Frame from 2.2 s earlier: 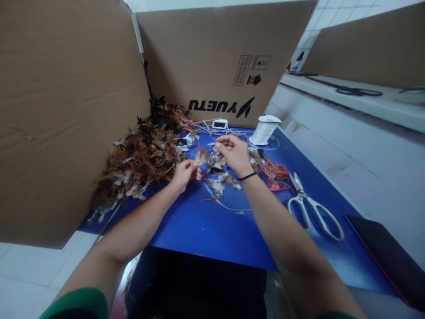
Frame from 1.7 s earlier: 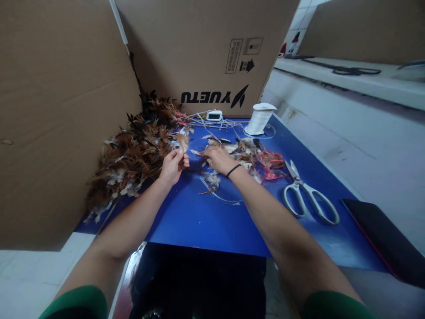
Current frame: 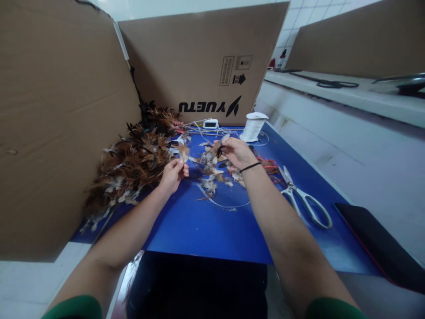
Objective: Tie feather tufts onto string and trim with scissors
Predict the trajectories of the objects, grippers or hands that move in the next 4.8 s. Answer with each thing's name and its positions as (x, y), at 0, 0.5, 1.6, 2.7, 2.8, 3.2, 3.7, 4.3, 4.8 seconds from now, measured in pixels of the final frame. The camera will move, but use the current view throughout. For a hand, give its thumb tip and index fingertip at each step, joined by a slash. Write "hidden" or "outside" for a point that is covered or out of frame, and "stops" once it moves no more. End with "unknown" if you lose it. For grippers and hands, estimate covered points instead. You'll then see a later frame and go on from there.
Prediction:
small brown feather tuft: (184, 153) (185, 154) (189, 158) (190, 158) stops
left hand: (186, 159)/(184, 164) (188, 160)/(185, 166) (191, 164)/(189, 169) (192, 164)/(189, 168) (192, 164)/(190, 168) (194, 165)/(190, 170) stops
right hand: (222, 144)/(226, 144) (213, 145)/(212, 143) (199, 161)/(197, 159) (200, 161)/(197, 161) (199, 161)/(194, 159) (197, 162)/(195, 161) (196, 164)/(197, 164) stops

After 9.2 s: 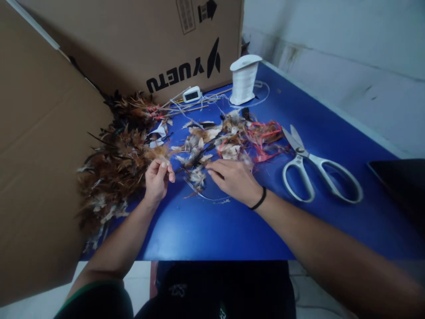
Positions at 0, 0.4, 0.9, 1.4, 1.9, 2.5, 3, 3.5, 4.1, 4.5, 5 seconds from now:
small brown feather tuft: (163, 155) (159, 153) (165, 159) (176, 169) (176, 165) (169, 163) (166, 162) (166, 159) (175, 157) (174, 157) (172, 153)
left hand: (167, 163)/(166, 169) (165, 161)/(165, 167) (168, 165)/(170, 171) (174, 171)/(181, 178) (171, 168)/(179, 179) (172, 166)/(173, 174) (170, 167)/(172, 174) (170, 164)/(173, 173) (174, 163)/(179, 172) (172, 161)/(178, 171) (169, 158)/(176, 167)
right hand: (211, 170)/(204, 171) (200, 192)/(192, 186) (201, 189)/(195, 182) (205, 184)/(199, 182) (205, 182)/(201, 182) (214, 176)/(205, 175) (215, 172)/(207, 171) (216, 170)/(207, 169) (216, 164)/(207, 154) (166, 136)/(164, 131) (169, 123)/(172, 124)

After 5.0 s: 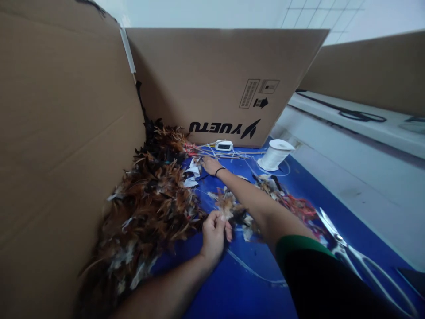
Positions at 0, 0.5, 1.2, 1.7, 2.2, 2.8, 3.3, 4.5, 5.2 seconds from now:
small brown feather tuft: (225, 206) (226, 205) (228, 207) (229, 207) (229, 209) (230, 210) (231, 209) (236, 215) (236, 215)
white paper strip: (193, 171) (193, 171) (193, 171) (193, 171) (193, 171) (193, 171) (193, 171) (193, 171) (204, 179)
left hand: (224, 212)/(227, 224) (225, 212)/(227, 225) (227, 212)/(229, 225) (227, 211)/(229, 224) (227, 214)/(230, 226) (227, 213)/(229, 225) (227, 214)/(230, 225) (231, 219)/(233, 229) (231, 220)/(234, 230)
right hand: (201, 162)/(201, 163) (196, 156)/(199, 154) (191, 152)/(194, 147) (196, 160)/(195, 156) unknown

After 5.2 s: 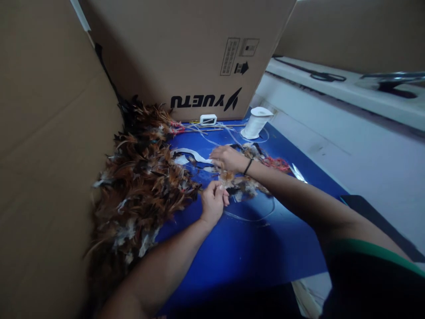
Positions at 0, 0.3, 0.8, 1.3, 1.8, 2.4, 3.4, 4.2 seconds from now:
white paper strip: (193, 154) (183, 151) (192, 152) stops
left hand: (223, 184)/(226, 192) (222, 183)/(224, 191) (221, 182)/(222, 190) (229, 184)/(225, 192) (235, 188)/(227, 192) (237, 190)/(229, 193) (225, 183)/(223, 188) (221, 184)/(219, 189)
right hand: (212, 162)/(208, 161) (195, 161)/(189, 160) (210, 143)/(213, 145) (238, 173)/(240, 169) (238, 185)/(238, 175) (237, 186)/(234, 180) (227, 193)/(229, 188) (231, 191)/(228, 187)

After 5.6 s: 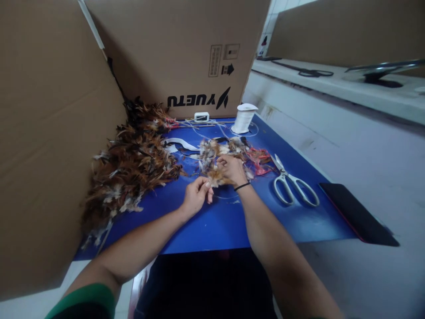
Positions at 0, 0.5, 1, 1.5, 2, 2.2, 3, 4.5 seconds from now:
small brown feather tuft: (216, 178) (220, 184) (216, 179) (197, 161) (193, 158) (194, 158) (197, 161) (203, 166)
length of white string: (227, 198) (227, 198) (227, 198) (227, 198) (216, 196) (221, 189) (222, 185) (220, 175)
left hand: (211, 181)/(211, 189) (215, 186)/(215, 195) (213, 184)/(212, 192) (198, 167)/(195, 173) (198, 165)/(192, 171) (198, 165)/(192, 171) (201, 169)/(197, 175) (204, 172)/(201, 179)
right hand: (220, 165)/(216, 164) (216, 166)/(214, 166) (214, 163)/(212, 163) (228, 184)/(227, 184) (214, 199)/(216, 203) (215, 195)/(217, 197) (219, 182)/(218, 185) (217, 174)/(217, 176)

